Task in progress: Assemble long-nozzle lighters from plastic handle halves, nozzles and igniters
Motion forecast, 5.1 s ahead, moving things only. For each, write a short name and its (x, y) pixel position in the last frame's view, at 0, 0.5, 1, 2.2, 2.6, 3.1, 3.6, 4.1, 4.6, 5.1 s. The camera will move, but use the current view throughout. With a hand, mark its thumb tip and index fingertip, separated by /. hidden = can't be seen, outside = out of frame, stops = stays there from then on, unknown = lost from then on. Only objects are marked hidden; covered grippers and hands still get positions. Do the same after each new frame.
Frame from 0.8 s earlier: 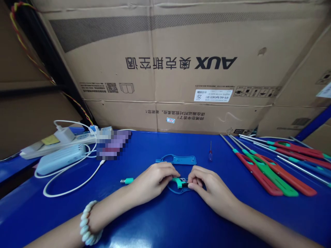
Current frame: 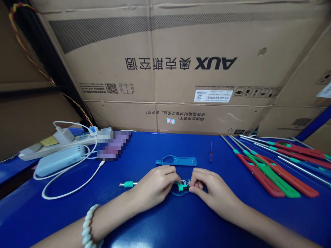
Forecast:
left hand: (174, 179)/(181, 185) (180, 184)/(182, 186) (181, 185)/(178, 187) (176, 190)/(182, 185) (177, 190)/(185, 183) (176, 189)/(185, 183) (173, 179)/(180, 177) (161, 161)/(165, 161) (162, 162)/(165, 164) (162, 163)/(166, 166)
right hand: (193, 187)/(194, 191) (192, 186)/(194, 191) (191, 186)/(193, 195) (196, 172)/(196, 178) (195, 183)/(195, 188) (196, 170)/(195, 174) (196, 164)/(188, 161) (199, 166)/(194, 168) (202, 164)/(195, 170) (204, 166)/(200, 170)

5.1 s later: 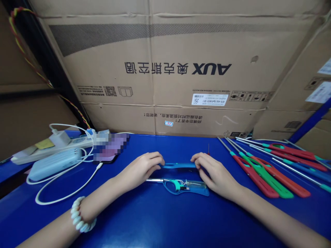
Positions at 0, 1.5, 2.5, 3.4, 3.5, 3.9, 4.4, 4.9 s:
blue long-nozzle lighter body: (176, 186) (173, 185) (174, 186) (172, 181) (173, 184) (176, 187) (174, 174) (183, 165)
blue plastic handle cover half: (179, 166) (184, 184) (184, 186) (183, 181) (183, 183) (184, 187) (184, 175) (191, 167)
left hand: (160, 165)/(164, 169) (160, 182)/(165, 178) (161, 181)/(166, 181) (168, 178)/(168, 181) (172, 180)/(171, 184) (177, 185)/(174, 187) (169, 171)/(173, 162) (152, 159)/(153, 159)
right hand: (202, 168)/(197, 173) (196, 191)/(189, 183) (193, 196)/(189, 185) (191, 190)/(188, 187) (190, 193)/(188, 190) (191, 198)/(188, 195) (194, 184)/(192, 182) (199, 174)/(197, 172)

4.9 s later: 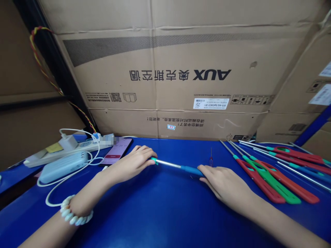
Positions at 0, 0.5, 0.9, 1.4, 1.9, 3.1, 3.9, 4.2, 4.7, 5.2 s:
blue long-nozzle lighter body: (186, 169) (178, 184) (179, 187) (179, 186) (198, 160) (178, 192) (179, 189) (170, 184) (169, 188) (168, 191)
blue plastic handle cover half: (194, 171) (187, 186) (187, 189) (187, 187) (206, 165) (190, 193) (194, 191) hidden hidden hidden
tiny metal screw: (191, 176) (191, 176) (191, 176) (191, 176) (192, 177) (186, 177) (201, 167) (200, 173) (198, 186) hidden
left hand: (156, 162)/(157, 162) (178, 184)/(170, 186) (178, 186)/(171, 190) (178, 184)/(173, 186) (186, 179)/(191, 179) (188, 181)/(185, 179) (187, 198)/(193, 180) (177, 186)/(190, 180) (182, 192)/(189, 186) (183, 195)/(189, 187)
right hand: (202, 178)/(201, 176) (197, 194)/(188, 184) (197, 197)/(188, 186) (197, 192)/(188, 183) (202, 168)/(206, 171) (191, 184)/(188, 184) (204, 167)/(205, 172) (202, 171)/(203, 176) (202, 185)/(202, 191) (199, 186)/(201, 193)

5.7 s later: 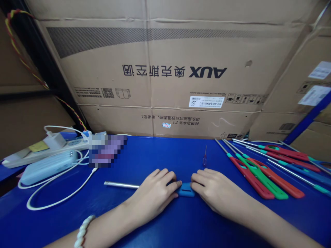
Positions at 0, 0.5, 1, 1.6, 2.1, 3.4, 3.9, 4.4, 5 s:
blue long-nozzle lighter body: (161, 189) (159, 186) (158, 188) (156, 192) (156, 192) (164, 203) (163, 204) (160, 196) (160, 194)
small purple-handled screwdriver: (205, 158) (205, 158) (206, 156) (205, 164) (202, 166) (207, 183) (204, 182) (207, 177) (206, 179)
left hand: (177, 191)/(182, 184) (174, 189)/(181, 182) (171, 191)/(183, 186) (171, 195)/(189, 192) (172, 195)/(189, 192) (181, 210)/(199, 204) (181, 210)/(199, 204) (178, 201)/(195, 196) (179, 199)/(195, 196)
right hand: (197, 188)/(194, 191) (196, 185)/(190, 185) (209, 162)/(204, 166) (207, 160)/(205, 163) (204, 163)/(201, 165) (202, 184)/(194, 173) (201, 181)/(192, 171) (205, 174)/(194, 165) (205, 177)/(188, 166)

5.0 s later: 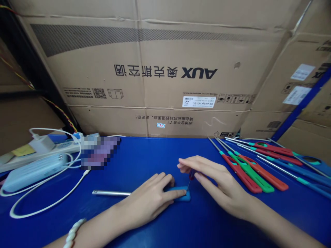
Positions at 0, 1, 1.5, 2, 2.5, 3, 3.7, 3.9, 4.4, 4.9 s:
right hand: (196, 175)/(179, 165) (193, 178)/(185, 172) (196, 175)/(182, 163) (195, 177)/(182, 173) (193, 173)/(182, 164) (193, 173)/(184, 165) (193, 175)/(184, 171) (197, 173)/(182, 168) (194, 174)/(189, 174) (190, 175)/(191, 176)

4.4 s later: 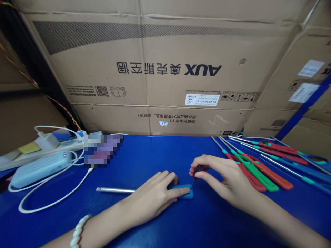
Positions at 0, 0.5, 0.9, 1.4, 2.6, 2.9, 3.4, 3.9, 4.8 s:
small purple-handled screwdriver: (197, 173) (197, 173) (198, 172) (198, 167) (198, 171) (199, 170) (200, 172) (209, 155) (197, 169)
right hand: (198, 172)/(193, 172) (194, 173)/(195, 174) (194, 173)/(195, 172) (198, 165)/(193, 159) (194, 174)/(197, 174) (192, 173)/(196, 173) (190, 175)/(200, 174) (202, 156)/(204, 155) (201, 164)/(189, 159)

